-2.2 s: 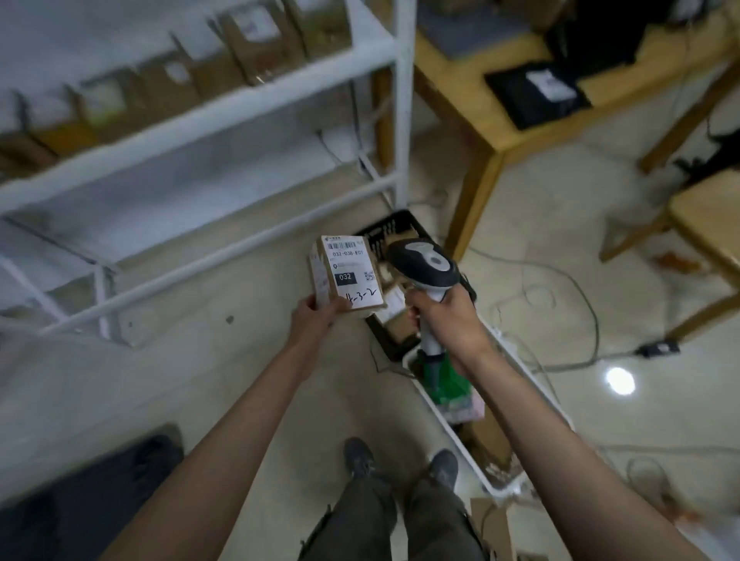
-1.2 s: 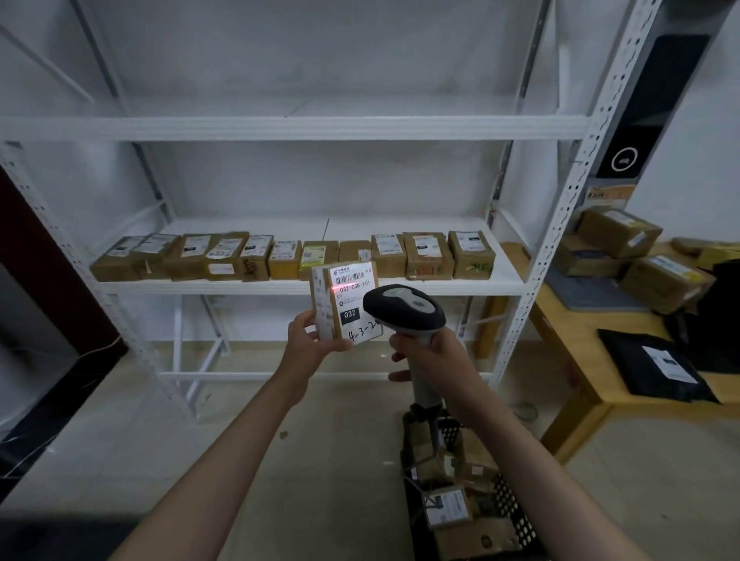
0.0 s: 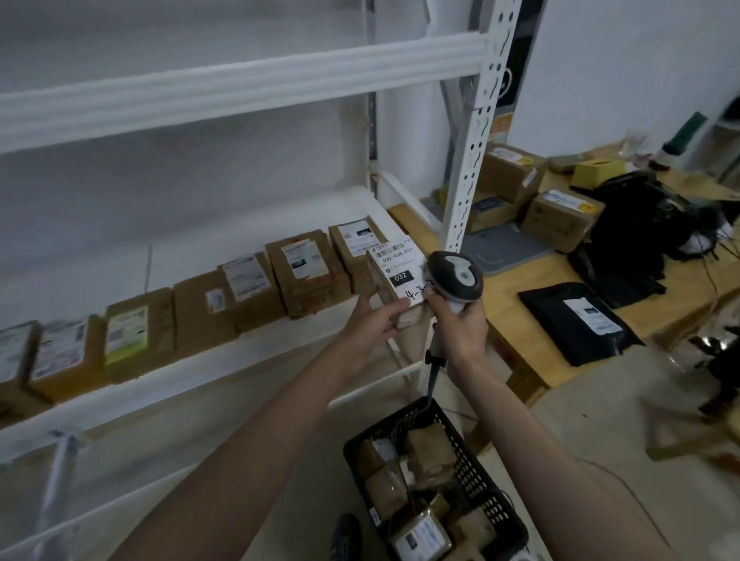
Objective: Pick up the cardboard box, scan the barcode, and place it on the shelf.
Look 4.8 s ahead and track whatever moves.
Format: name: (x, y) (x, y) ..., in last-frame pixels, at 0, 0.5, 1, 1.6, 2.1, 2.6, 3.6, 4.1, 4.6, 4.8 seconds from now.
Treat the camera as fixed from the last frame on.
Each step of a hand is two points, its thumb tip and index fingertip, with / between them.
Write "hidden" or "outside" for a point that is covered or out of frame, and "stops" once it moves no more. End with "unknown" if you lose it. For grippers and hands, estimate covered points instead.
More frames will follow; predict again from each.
handheld barcode scanner: (452, 289) (464, 245) (445, 252) (429, 261) (436, 283) (537, 518) outside outside outside outside
small box with white 032 label: (398, 273) (423, 234) (412, 248) (404, 242) stops
brown cardboard box with 070 label: (465, 554) (465, 554) (465, 554) (465, 554) (465, 554) (465, 554) outside outside (484, 542) (470, 515)
left hand: (412, 300)/(387, 286) (430, 261)/(420, 243) (429, 265)/(417, 268) (399, 283)/(408, 245) (407, 284)/(407, 254) (492, 496)/(500, 475) outside/(432, 548) outside/(423, 553) (422, 549)/(452, 507) (405, 506)/(441, 480)
right hand: (427, 289)/(450, 279) (441, 254)/(466, 247) (429, 257)/(439, 259) (414, 269)/(417, 261) (421, 291)/(432, 284) (516, 520)/(525, 522) outside outside outside outside

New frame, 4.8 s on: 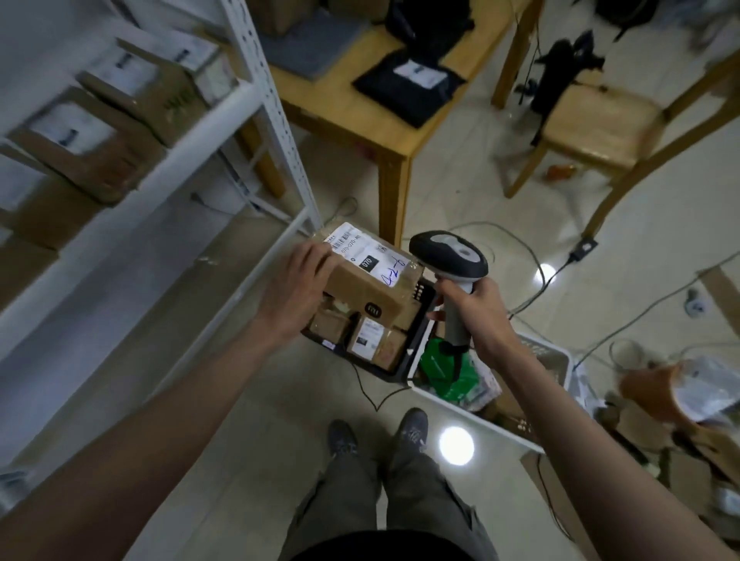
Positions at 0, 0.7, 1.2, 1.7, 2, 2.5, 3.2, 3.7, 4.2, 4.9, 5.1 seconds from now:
handheld barcode scanner: (452, 266) (360, 217) (322, 196) (336, 178) (337, 188) (228, 236) (35, 87) hidden hidden hidden hidden
brown cardboard box with 070 label: (370, 273) (277, 251) (248, 218) (269, 199) (263, 226) (195, 251) outside hidden hidden hidden hidden
left hand: (316, 296)/(331, 258) (199, 247)/(217, 224) (176, 207)/(178, 177) (251, 218)/(240, 213) (259, 254)/(223, 232) (205, 276)/(150, 269) outside unknown
right hand: (436, 283)/(435, 276) (336, 239)/(341, 219) (282, 210)/(290, 195) (299, 203)/(314, 183) (314, 210)/(324, 188) (217, 265)/(217, 252) (22, 144)/outside unknown

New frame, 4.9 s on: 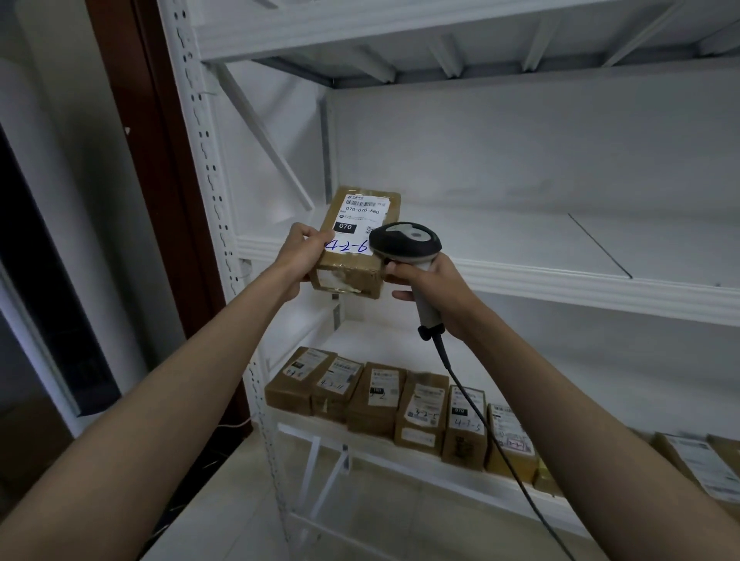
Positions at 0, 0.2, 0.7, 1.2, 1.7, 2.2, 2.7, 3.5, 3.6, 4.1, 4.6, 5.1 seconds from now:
handheld barcode scanner: (409, 250) (425, 240) (440, 243) (424, 253) (420, 255) (431, 258) (683, 413) hidden hidden hidden hidden hidden
brown cardboard box with 070 label: (356, 239) (373, 232) (366, 221) (316, 216) (283, 215) (277, 216) hidden hidden hidden hidden hidden hidden
left hand: (331, 228)/(322, 236) (380, 233)/(347, 221) (375, 239)/(339, 210) (318, 232)/(319, 201) (299, 234)/(286, 201) (327, 231)/(314, 198) (588, 398)/(595, 390) unknown
right hand: (388, 268)/(392, 245) (405, 256)/(407, 237) (419, 256)/(427, 238) (407, 268)/(415, 249) (405, 273)/(409, 254) (412, 274)/(419, 256) (645, 421)/(663, 409) unknown

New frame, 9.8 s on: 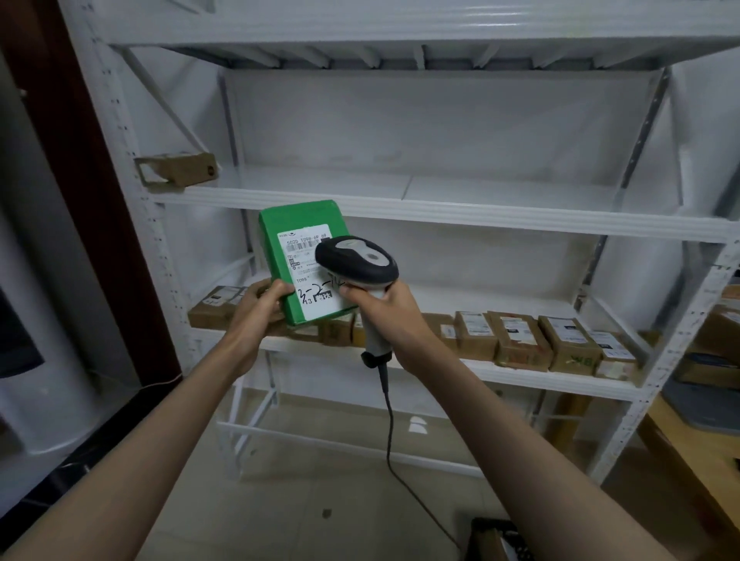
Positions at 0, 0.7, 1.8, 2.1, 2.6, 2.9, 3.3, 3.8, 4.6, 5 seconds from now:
handheld barcode scanner: (361, 271) (289, 183) (284, 183) (280, 184) (282, 187) (285, 189) (288, 190) (294, 200) (498, 378) outside
green box: (309, 260) (240, 181) (224, 165) (213, 163) (213, 165) (214, 164) (217, 163) (216, 161) hidden hidden
left hand: (292, 285)/(290, 282) (219, 188)/(207, 192) (236, 177)/(248, 153) (210, 177)/(221, 156) (222, 160)/(180, 159) (219, 159)/(179, 157) (216, 160)/(184, 159) (230, 177)/(203, 164) (439, 379)/(445, 369) outside
right hand: (340, 291)/(347, 275) (272, 197)/(272, 186) (274, 195)/(272, 188) (271, 197)/(269, 188) (272, 200)/(270, 191) (276, 201)/(274, 191) (279, 202)/(277, 191) (283, 213)/(284, 204) (475, 386)/(483, 379) outside

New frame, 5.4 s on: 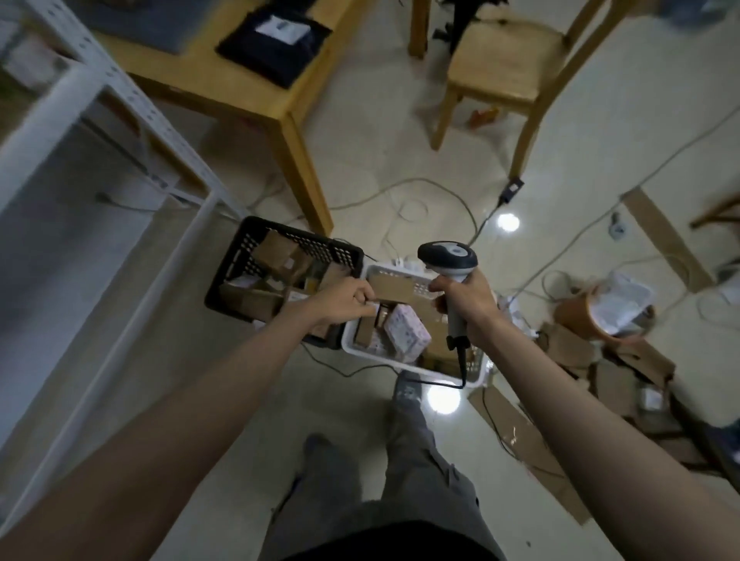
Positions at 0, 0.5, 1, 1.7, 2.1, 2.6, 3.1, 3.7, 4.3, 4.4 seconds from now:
handheld barcode scanner: (450, 265) (470, 314) (446, 352) (443, 366) (452, 349) (493, 253) (489, 138) (476, 115) (310, 131) (251, 138)
pink patterned box: (406, 332) (406, 332) (410, 332) (402, 339) (388, 334) (389, 271) (390, 159) (386, 141) (256, 188) (214, 202)
left hand: (377, 311)/(371, 303) (407, 327)/(404, 324) (413, 345)/(420, 324) (403, 333)/(415, 323) (388, 329)/(388, 311) (384, 264)/(369, 249) (384, 147)/(357, 136) (377, 137)/(345, 128) (209, 187)/(187, 196) (148, 206)/(135, 218)
right hand: (434, 289)/(441, 271) (454, 329)/(460, 321) (433, 359)/(439, 355) (430, 369)/(431, 368) (439, 355)/(441, 352) (471, 260)/(473, 253) (461, 161)/(463, 160) (450, 144)/(450, 144) (301, 183)/(291, 161) (252, 197)/(240, 173)

